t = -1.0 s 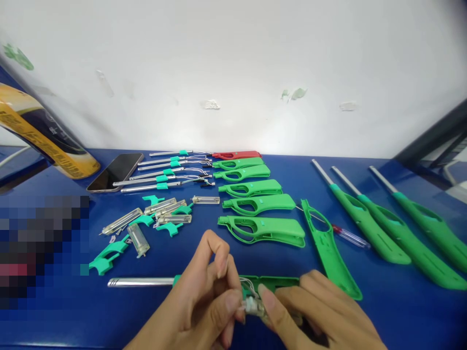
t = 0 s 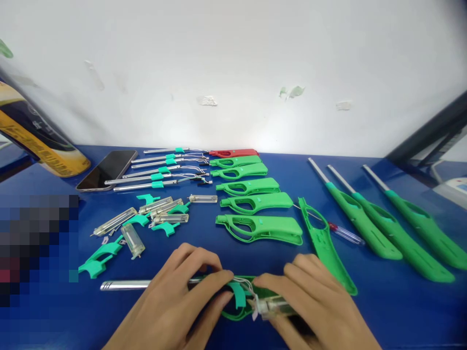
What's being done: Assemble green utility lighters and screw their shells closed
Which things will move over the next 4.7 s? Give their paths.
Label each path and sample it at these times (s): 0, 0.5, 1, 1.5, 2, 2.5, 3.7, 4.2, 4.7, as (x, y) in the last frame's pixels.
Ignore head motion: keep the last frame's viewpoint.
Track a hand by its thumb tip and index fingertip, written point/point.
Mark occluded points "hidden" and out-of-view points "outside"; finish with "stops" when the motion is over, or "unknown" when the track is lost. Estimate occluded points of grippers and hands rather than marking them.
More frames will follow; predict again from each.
clear fuel tank: (277, 307) (279, 320) (282, 329) (280, 319) (278, 316) (277, 313) (279, 303) (278, 303) (286, 308)
left hand: (216, 282)/(235, 277) (214, 283)/(232, 282) (214, 278)/(230, 281) (214, 279)/(231, 279) (219, 279)/(230, 277) (217, 278)/(225, 286) (202, 282)/(230, 280) (196, 285)/(230, 273) (250, 307)/(249, 269)
right hand: (265, 293)/(258, 287) (266, 290)/(260, 296) (270, 290)/(262, 304) (268, 287)/(263, 298) (268, 288)/(261, 297) (268, 287)/(260, 297) (276, 284)/(260, 289) (275, 281)/(259, 285) (273, 282)/(263, 285)

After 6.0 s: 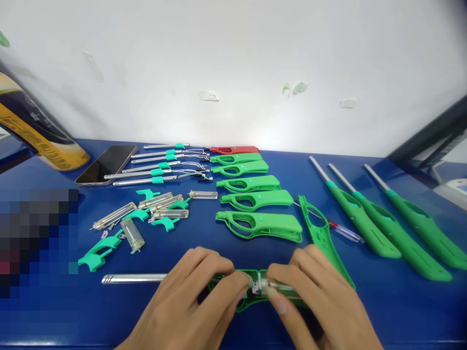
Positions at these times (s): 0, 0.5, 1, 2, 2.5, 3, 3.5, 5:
clear fuel tank: (277, 288) (277, 293) (275, 297) (279, 281) stops
left hand: (225, 282)/(246, 283) (223, 283)/(245, 288) (226, 285)/(248, 287) (225, 285)/(239, 269) (209, 280)/(231, 270) (224, 286)/(237, 264) (206, 281)/(230, 275) (236, 304)/(244, 281)
right hand: (271, 284)/(267, 282) (266, 291)/(260, 284) (267, 296)/(259, 287) (272, 284)/(264, 270) (278, 284)/(263, 263) (280, 283)/(263, 260) (280, 280)/(262, 267) (279, 283)/(260, 266)

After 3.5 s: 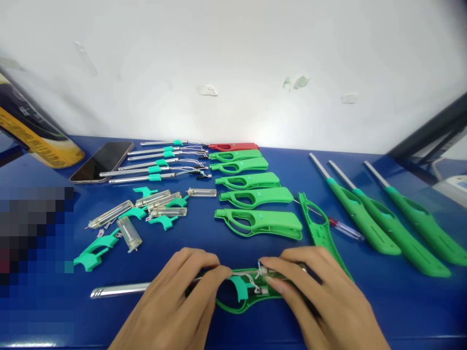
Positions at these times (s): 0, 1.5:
left hand: (205, 280)/(230, 273) (235, 304)/(243, 279)

